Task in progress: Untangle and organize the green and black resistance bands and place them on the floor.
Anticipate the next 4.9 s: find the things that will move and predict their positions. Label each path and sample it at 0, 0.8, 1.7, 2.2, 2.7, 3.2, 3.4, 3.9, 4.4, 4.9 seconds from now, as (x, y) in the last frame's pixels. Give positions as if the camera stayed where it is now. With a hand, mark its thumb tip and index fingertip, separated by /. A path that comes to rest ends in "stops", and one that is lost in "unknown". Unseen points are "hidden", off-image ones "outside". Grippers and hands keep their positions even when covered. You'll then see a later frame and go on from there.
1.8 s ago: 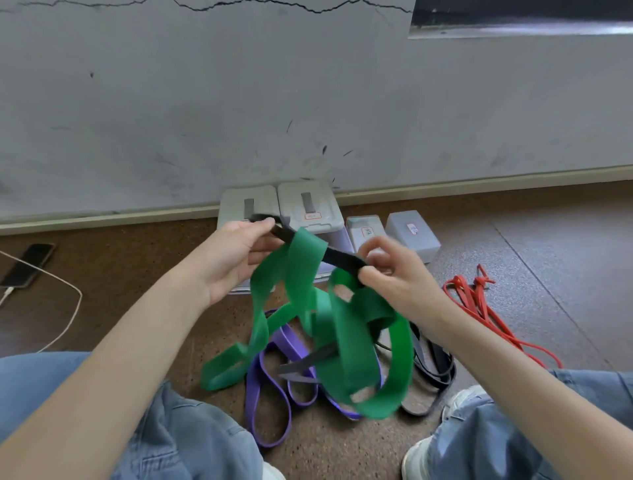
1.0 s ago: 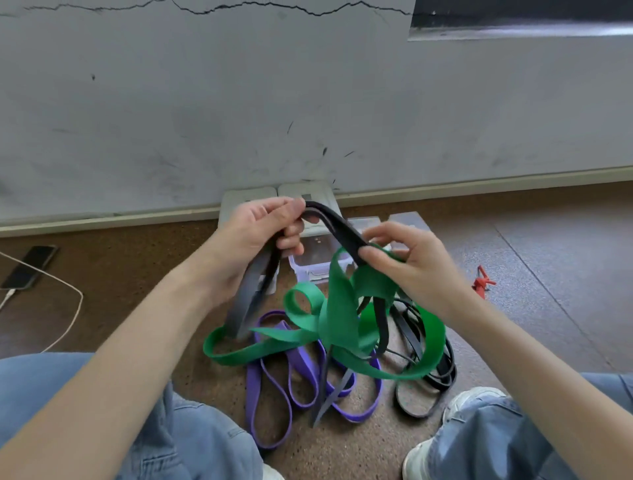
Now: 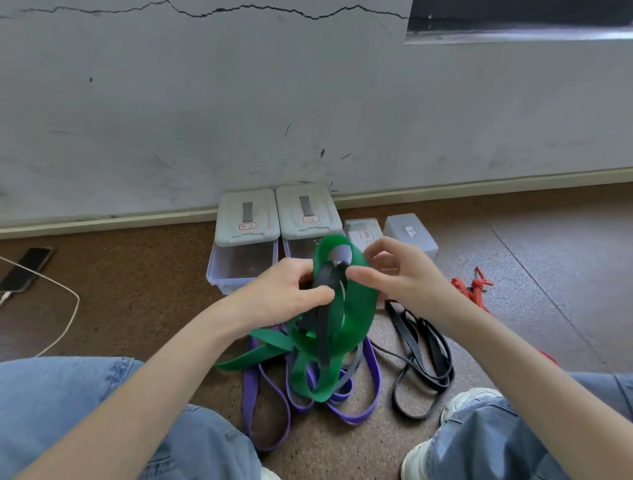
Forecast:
green resistance band: (341, 312) (323, 317) (326, 330) (321, 357) (319, 369) (329, 369) (319, 357) (282, 374) (293, 331) (309, 361)
black resistance band: (326, 292) (338, 287) (350, 275) (330, 258) (340, 303) (348, 273) (334, 202) (328, 274) (319, 214) (348, 264)
left hand: (339, 290)/(339, 288) (309, 256)/(314, 250) (304, 284)/(294, 282) (333, 259)/(335, 262) (339, 281)/(327, 295) (327, 334)/(325, 336) (302, 222)/(300, 238) (338, 282)/(332, 289) (315, 209)/(312, 228) (338, 313)/(348, 309)
right hand: (343, 270)/(350, 263) (367, 267)/(370, 240) (356, 275)/(355, 268) (355, 276)/(348, 264) (344, 306)/(329, 258) (385, 232)/(376, 230) (386, 246)/(383, 248) (340, 290)/(331, 285) (367, 295)/(361, 274) (368, 239)/(361, 237)

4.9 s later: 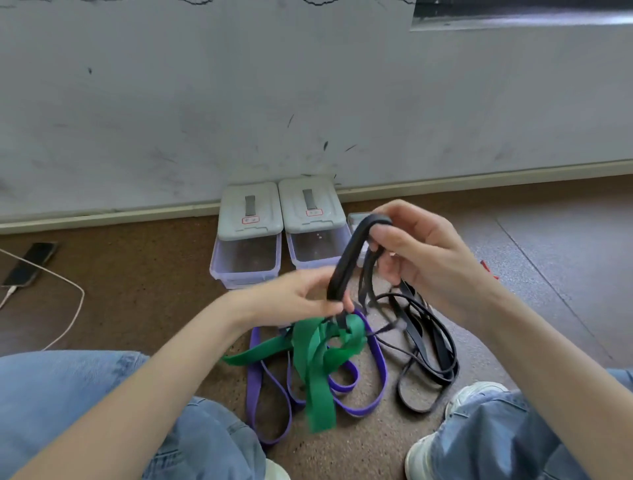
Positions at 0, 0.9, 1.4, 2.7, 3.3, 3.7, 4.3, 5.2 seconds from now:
green resistance band: (315, 356) (329, 357) (320, 338) (314, 334) (294, 342) (295, 328) (368, 276) (326, 285)
black resistance band: (354, 257) (343, 267) (376, 243) (350, 354) (327, 346) (333, 352) (333, 384) (303, 342)
left hand: (344, 308)/(353, 303) (349, 264)/(357, 261) (334, 300)/(323, 276) (301, 235)/(316, 241) (294, 226)/(293, 211) (340, 253)/(334, 247) (373, 344)/(374, 312) (291, 239)/(301, 248)
right hand: (375, 232)/(368, 230) (352, 261)/(344, 245) (389, 224)/(389, 215) (334, 299)/(321, 266) (374, 242)/(362, 247) (364, 256)/(352, 226) (378, 210)/(370, 203) (324, 278)/(328, 250)

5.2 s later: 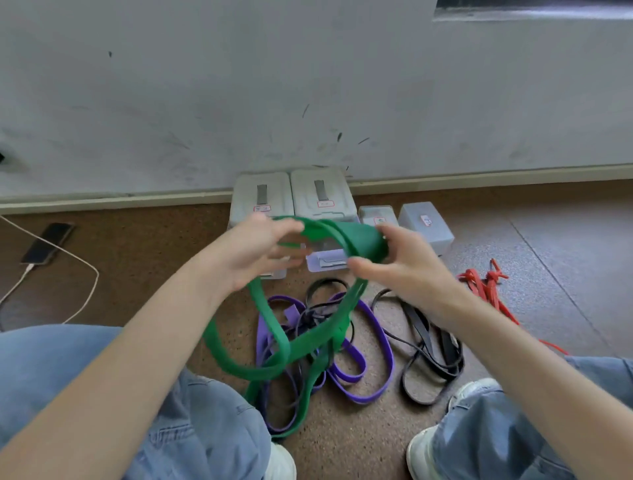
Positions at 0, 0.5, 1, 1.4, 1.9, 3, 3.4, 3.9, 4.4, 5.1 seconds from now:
green resistance band: (341, 272) (352, 267) (323, 320) (347, 266) (341, 188) (370, 254) (363, 287) (400, 265) (392, 322) (394, 376)
black resistance band: (316, 327) (308, 386) (310, 362) (294, 375) (316, 327) (334, 369) (330, 388) (332, 365) (319, 372) (340, 361)
left hand: (308, 226)/(317, 235) (379, 304)/(369, 273) (339, 303)/(349, 278) (362, 293)/(361, 277) (324, 210)/(320, 167) (333, 248)/(340, 236) (362, 251)/(353, 245) (369, 343)/(372, 305) (321, 362)/(323, 354) (365, 379)/(329, 380)
right hand: (340, 265)/(345, 237) (380, 210)/(385, 170) (369, 283)/(377, 214) (371, 245)/(374, 223) (390, 229)/(399, 217) (396, 226)/(399, 190) (363, 278)/(347, 227) (398, 222)/(383, 222) (390, 289)/(396, 279) (377, 343)/(385, 332)

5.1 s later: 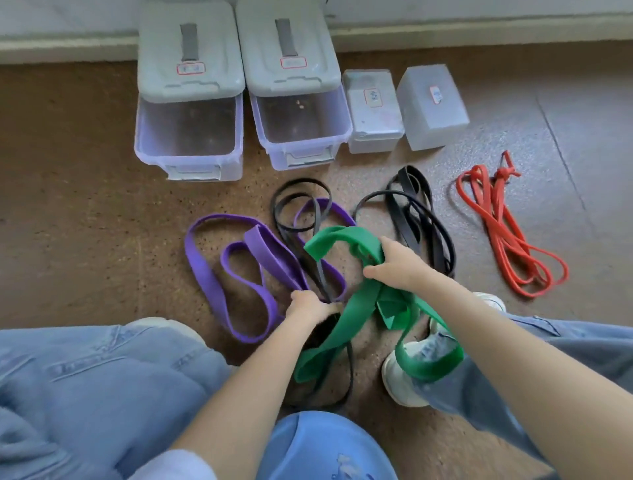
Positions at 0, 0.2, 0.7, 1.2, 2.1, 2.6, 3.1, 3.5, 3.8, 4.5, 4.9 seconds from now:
green resistance band: (374, 292) (369, 296) (325, 289) (321, 301) stops
black resistance band: (315, 282) (316, 279) (266, 207) (274, 146) hidden (489, 191) (527, 136) (429, 233) (420, 241) (406, 238) (411, 222)
black resistance band: (415, 218) (415, 218) (415, 218) (415, 218) (415, 218) (415, 218) (415, 218) (415, 218) (415, 218) (406, 199) (413, 187)
left hand: (343, 303)/(301, 302) (327, 308)/(297, 300) (284, 126)/(291, 133) (331, 121)/(288, 133) outside (423, 264)/(400, 255) (420, 165)/(436, 164) (387, 248)/(398, 237) (406, 256)/(389, 254) (358, 250)/(354, 238) (357, 237)/(356, 219)
right hand: (361, 269)/(371, 253) (357, 270)/(367, 256) (322, 306)/(333, 249) (341, 131)/(314, 141) (234, 204)/(243, 176) (498, 14)/(516, 29) (508, 54)/(525, 62) (421, 238)/(430, 231) (422, 224)/(443, 207) (387, 257)/(416, 218) (388, 244)/(424, 204)

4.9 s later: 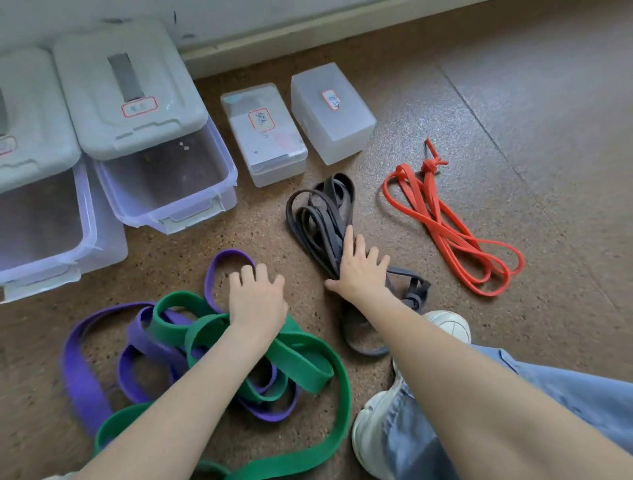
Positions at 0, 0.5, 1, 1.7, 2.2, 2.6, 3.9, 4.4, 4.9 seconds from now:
green resistance band: (262, 371) (245, 369) (247, 378) outside hidden hidden outside outside outside
black resistance band: (341, 252) (350, 262) stops
left hand: (281, 292)/(277, 268) (166, 325)/(139, 314) (248, 370)/(166, 274) (50, 385)/(14, 392) outside outside outside outside outside
right hand: (324, 282)/(352, 226) (251, 362)/(272, 299) (264, 301)/(248, 287) unknown

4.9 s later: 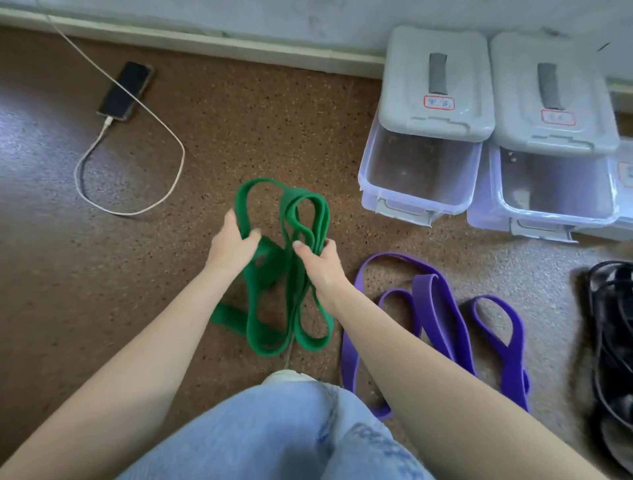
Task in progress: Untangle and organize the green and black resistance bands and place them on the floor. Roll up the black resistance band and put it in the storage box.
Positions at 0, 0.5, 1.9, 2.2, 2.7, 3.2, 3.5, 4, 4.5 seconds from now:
green resistance band: (282, 272) (266, 283) (357, 287) stops
black resistance band: (613, 346) (613, 346) (613, 346) (613, 346) outside (602, 344) (586, 352) (589, 339) (575, 337)
purple resistance band: (440, 327) (440, 327) (465, 337) (459, 324) (498, 356) (489, 334) stops
left hand: (258, 227)/(231, 206) (263, 255)/(243, 217) (451, 318)/(446, 282) (444, 288)/(445, 258) (608, 341)/(594, 312) (598, 366)/(598, 337) (593, 402)/(607, 371) outside (629, 369)/(613, 355)
right hand: (291, 244)/(310, 243) (278, 256)/(280, 245) (488, 327)/(518, 286) (508, 322)/(527, 292) outside outside (618, 449)/outside outside outside

